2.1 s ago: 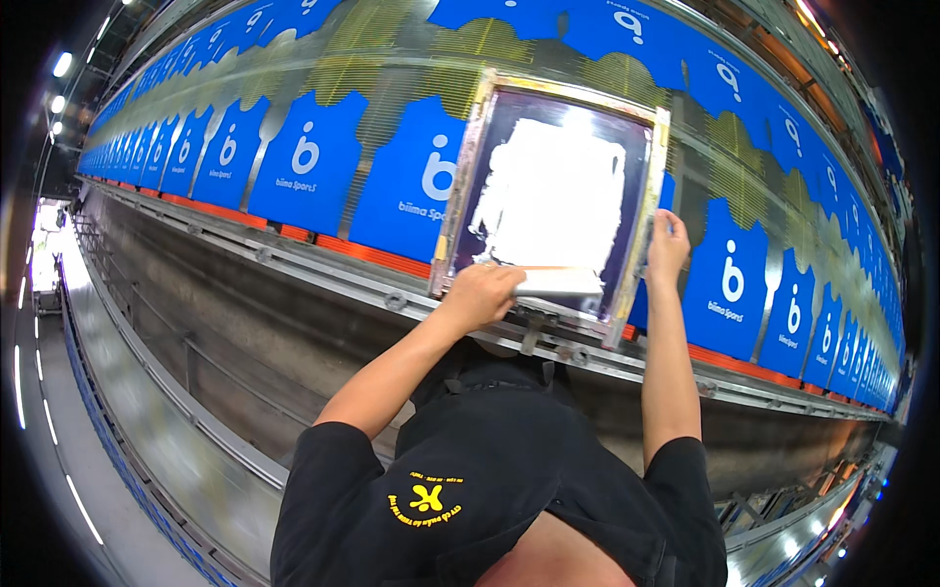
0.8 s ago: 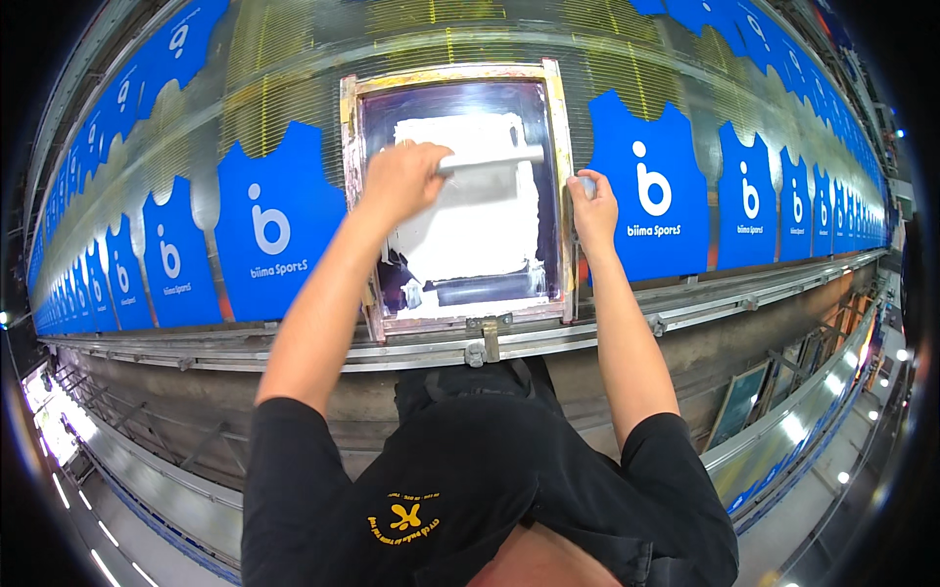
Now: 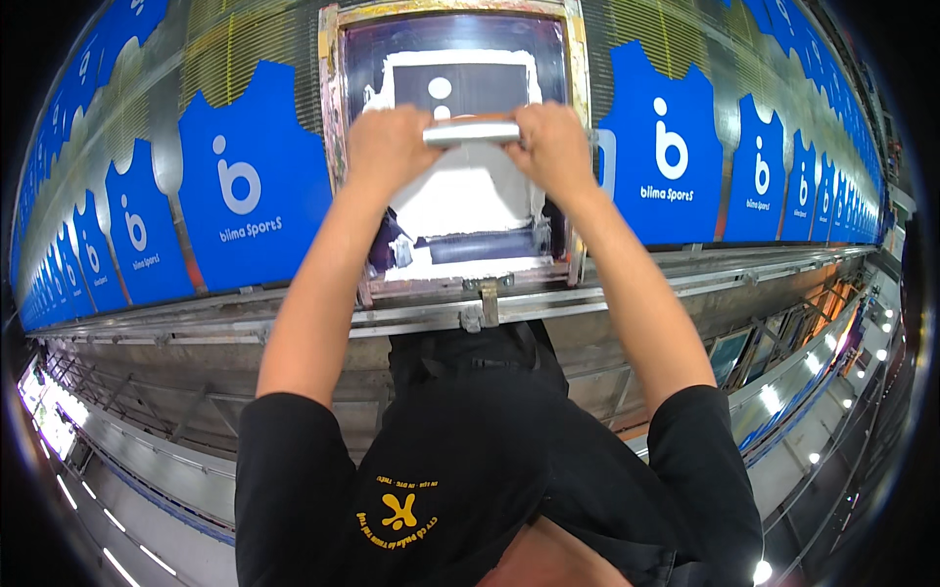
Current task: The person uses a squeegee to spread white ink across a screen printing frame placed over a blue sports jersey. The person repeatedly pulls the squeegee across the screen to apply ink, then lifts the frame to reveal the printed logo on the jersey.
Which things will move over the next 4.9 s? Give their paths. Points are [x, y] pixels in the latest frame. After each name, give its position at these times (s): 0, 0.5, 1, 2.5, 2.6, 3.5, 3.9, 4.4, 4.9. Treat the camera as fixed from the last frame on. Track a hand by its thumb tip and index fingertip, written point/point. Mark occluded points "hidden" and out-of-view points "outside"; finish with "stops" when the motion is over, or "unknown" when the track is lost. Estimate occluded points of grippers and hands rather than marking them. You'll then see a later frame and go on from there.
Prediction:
screen printing frame: [457, 147] [457, 147] [457, 147] [457, 147] [457, 147] [470, 137] [445, 143] [258, 173] [269, 181]
metal squeegee with orange blade: [470, 131] [479, 288] [468, 50] [457, 223] [458, 223] [469, 125] [454, 257] [269, 278] [232, 121]
left hand: [449, 147]/[430, 132] [445, 318]/[454, 287] [447, 70]/[422, 58] [448, 258]/[421, 235] [449, 259]/[423, 235] [439, 156]/[443, 125] [411, 284]/[421, 258] [248, 299]/[246, 279] [213, 142]/[210, 127]
right hand: [508, 144]/[513, 128] [521, 311]/[516, 291] [498, 63]/[514, 54] [475, 243]/[501, 222] [475, 242]/[501, 221] [611, 123]/[616, 115] [600, 103]/[603, 95] [362, 142]/[373, 134] [354, 148]/[371, 140]

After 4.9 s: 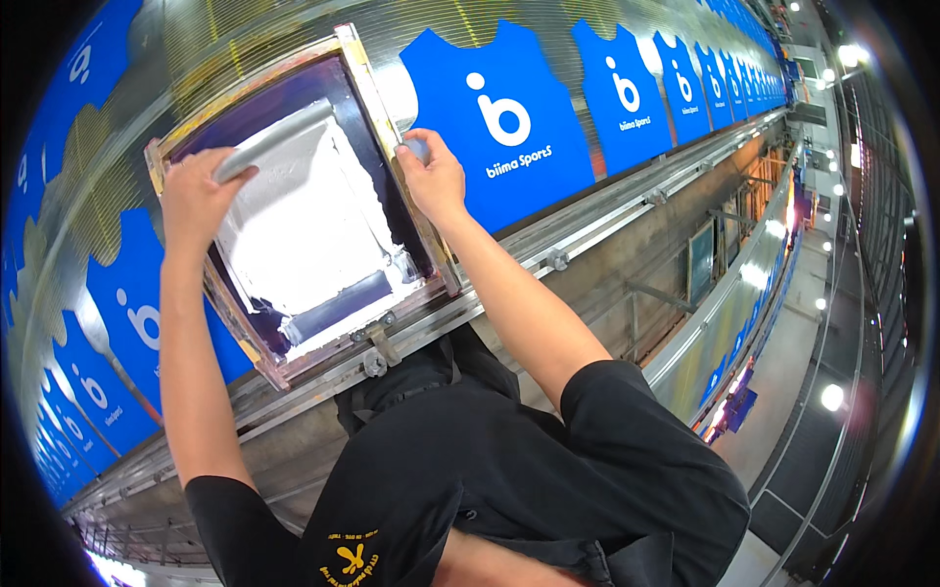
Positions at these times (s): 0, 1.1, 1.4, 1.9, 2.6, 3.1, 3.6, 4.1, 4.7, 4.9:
screen printing frame: [305, 213] [295, 213] [295, 213] [295, 213] [295, 213] [295, 213] [299, 213] [312, 205] [279, 220] [207, 263]
metal squeegee with orange blade: [267, 147] [353, 312] [332, 279] [307, 216] [274, 149] [349, 282] [323, 218] [274, 133] [331, 316] [255, 348]
left hand: [249, 174]/[238, 161] [343, 353]/[336, 327] [322, 297]/[303, 282] [294, 244]/[282, 231] [270, 170]/[254, 171] [346, 302]/[322, 295] [310, 255]/[292, 233] [262, 165]/[246, 147] [318, 350]/[300, 328] [252, 375]/[233, 361]
right hand: [400, 151]/[410, 142] [404, 323]/[383, 307] [370, 263]/[363, 250] [350, 212]/[340, 200] [300, 151]/[310, 134] [375, 283]/[383, 261] [416, 146]/[425, 147] [415, 132]/[422, 131] [389, 113]/[392, 111] [292, 172]/[298, 167]

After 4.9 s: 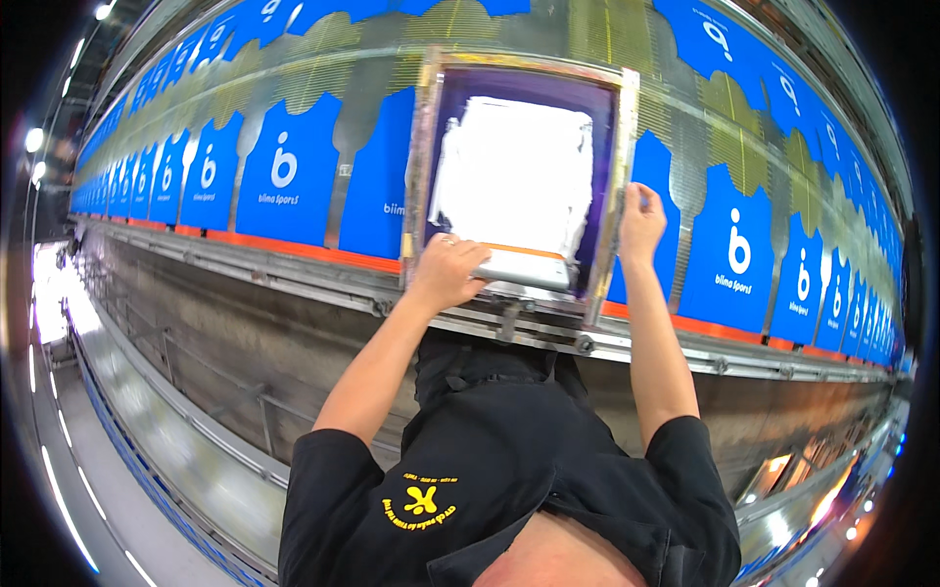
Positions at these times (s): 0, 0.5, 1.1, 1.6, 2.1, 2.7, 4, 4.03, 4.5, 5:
screen printing frame: [520, 183] [442, 184] [432, 181] [432, 181] [432, 181] [432, 181] [432, 181] [432, 181] [452, 187] [445, 181]
metal squeegee with orange blade: [514, 264] [431, 211] [447, 110] [417, 251] [429, 188] [415, 242] [406, 233] [407, 232] [449, 121] [434, 150]
left hand: [485, 280]/[487, 257] [401, 219]/[405, 200] [432, 120]/[423, 112] [392, 265]/[397, 248] [415, 200]/[405, 186] [399, 247]/[396, 231] [398, 252]/[380, 235] [398, 254]/[379, 237] [430, 136]/[418, 124] [415, 168]/[413, 150]
right hand: [632, 185]/[630, 186] [536, 182]/[545, 184] [459, 114]/[477, 102] [438, 279]/[433, 253] [449, 198]/[454, 183] [444, 258]/[440, 240] [412, 249]/[439, 238] [411, 252]/[440, 241] [549, 187]/[561, 193] [542, 167]/[549, 175]

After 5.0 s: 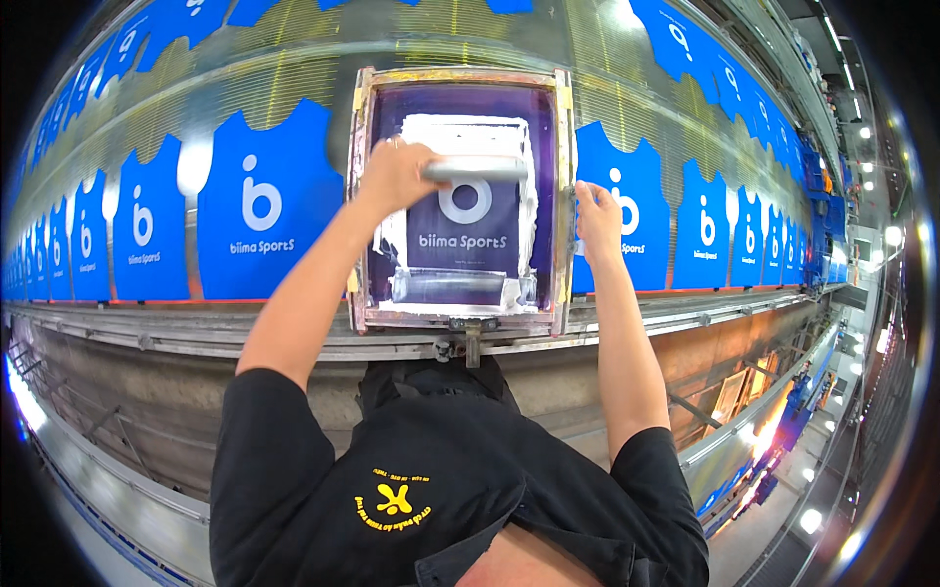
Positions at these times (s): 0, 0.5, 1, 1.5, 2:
screen printing frame: [463, 198] [403, 190] [270, 200] [279, 209] [266, 208]
metal squeegee with orange blade: [467, 170] [409, 286] [263, 293] [276, 134] [276, 150]
left hand: [447, 192]/[440, 169] [373, 307]/[381, 285] [237, 312]/[240, 290] [257, 150]/[254, 135] [262, 165]/[253, 152]
right hand: [578, 184]/[575, 189] [532, 167]/[534, 165] [365, 190]/[379, 187] [372, 192]/[393, 189] [287, 160]/[301, 147]

